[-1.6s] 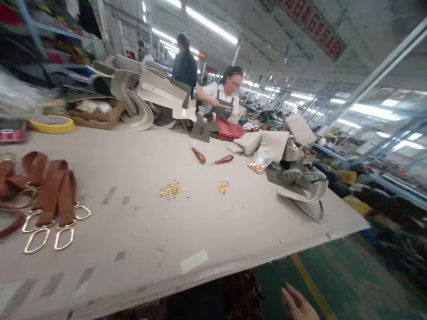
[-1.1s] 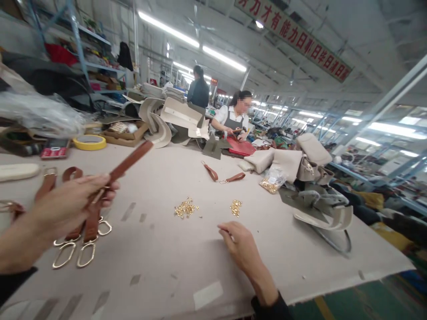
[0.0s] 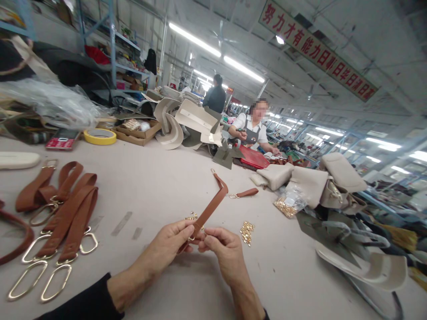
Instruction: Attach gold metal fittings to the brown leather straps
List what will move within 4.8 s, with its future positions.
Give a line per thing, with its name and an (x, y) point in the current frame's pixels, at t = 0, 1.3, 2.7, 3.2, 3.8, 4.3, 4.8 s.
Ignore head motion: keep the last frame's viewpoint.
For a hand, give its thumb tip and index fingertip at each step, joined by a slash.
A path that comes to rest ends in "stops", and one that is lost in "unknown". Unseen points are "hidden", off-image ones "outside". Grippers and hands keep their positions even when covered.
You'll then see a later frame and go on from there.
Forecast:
brown leather loop strap with gold clasp: (207, 212) (212, 219) (209, 225) (208, 224) (207, 222) (209, 226) (211, 224)
left hand: (201, 227)/(206, 228) (200, 235)/(206, 230) (202, 242)/(197, 239) unknown
right hand: (206, 236)/(204, 235) (199, 239)/(203, 241) (256, 245)/(250, 238) (252, 243)/(247, 239) (204, 238)/(201, 244) (206, 241)/(202, 248) (204, 241)/(204, 241)

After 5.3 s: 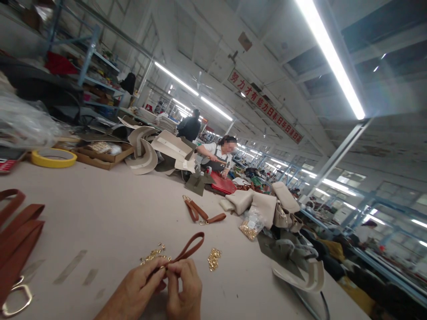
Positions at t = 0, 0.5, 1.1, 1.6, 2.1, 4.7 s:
left hand: (170, 267)/(177, 268) (170, 266)/(176, 265) (168, 268)/(176, 265) (172, 272)/(166, 285) (168, 276)/(172, 277) unknown
right hand: (174, 273)/(165, 274) (174, 271)/(167, 274) (174, 269)/(170, 271) (169, 274)/(176, 270) (164, 277)/(156, 269) outside

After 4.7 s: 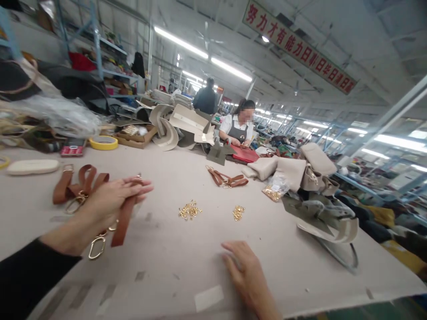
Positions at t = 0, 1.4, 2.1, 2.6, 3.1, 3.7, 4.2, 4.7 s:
brown leather loop strap with gold clasp: hidden (173, 216) (185, 211) (192, 212) (177, 220) (183, 211) (176, 224) (183, 212)
right hand: (229, 257)/(223, 247) (194, 216)/(190, 220) (195, 211)/(194, 212) (197, 211)/(201, 212) (238, 211)/(229, 207) (237, 213)/(231, 210) (197, 211)/(196, 214) (199, 210)/(199, 211)

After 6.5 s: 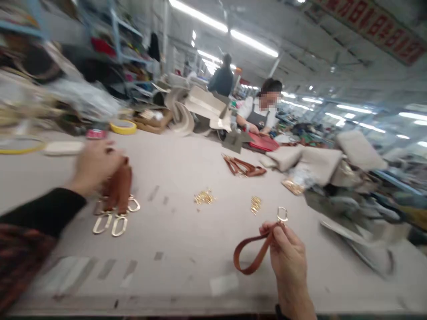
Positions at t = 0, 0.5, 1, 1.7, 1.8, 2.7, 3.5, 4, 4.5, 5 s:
brown leather loop strap with gold clasp: (257, 249) outside hidden hidden hidden hidden hidden hidden hidden hidden
brown leather loop strap with gold clasp: hidden hidden hidden (185, 187) (185, 187) (200, 186) (214, 190) (217, 187) (213, 192) (217, 191)
right hand: (278, 230)/(271, 227) outside (268, 273)/(264, 261) (205, 209)/(200, 214) (208, 208)/(204, 214) (213, 197)/(212, 198) (213, 201)/(212, 200) (214, 202)/(215, 200) (213, 202)/(214, 201) (215, 203)/(220, 200)

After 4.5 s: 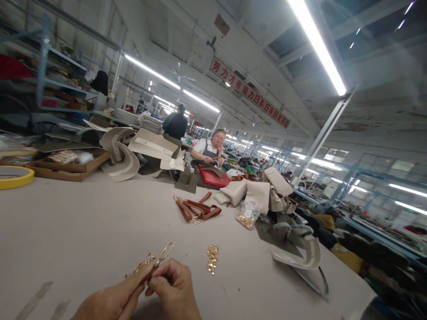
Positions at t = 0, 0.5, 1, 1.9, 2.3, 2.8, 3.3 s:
brown leather loop strap with gold clasp: (147, 275) (151, 277) (138, 268) (132, 284) (132, 282) (133, 287) (136, 288)
left hand: (139, 290)/(153, 266) (147, 292)/(161, 267) (142, 271)/(154, 255) (142, 288)/(150, 282) (139, 283)/(149, 280) (139, 287)/(147, 294) (144, 290)/(153, 294)
right hand: (152, 283)/(153, 281) (154, 284)/(162, 277) (207, 270)/(206, 262) (195, 270)/(194, 274) (151, 282)/(147, 287) (157, 284)/(147, 296) (154, 284)/(157, 283)

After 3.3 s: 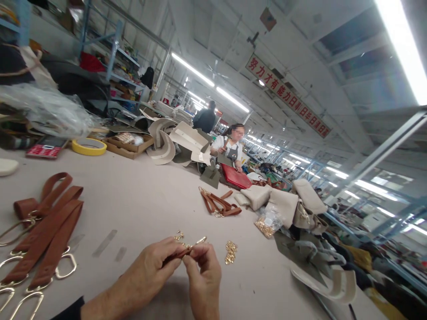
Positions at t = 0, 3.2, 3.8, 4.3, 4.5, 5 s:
brown leather loop strap with gold clasp: hidden hidden (156, 266) (176, 246) (177, 249) (181, 252)
right hand: (188, 256)/(191, 257) (162, 296)/(162, 277) (182, 258)/(175, 254) (189, 254)/(189, 250) (186, 254)/(186, 253) (185, 257)/(190, 257)

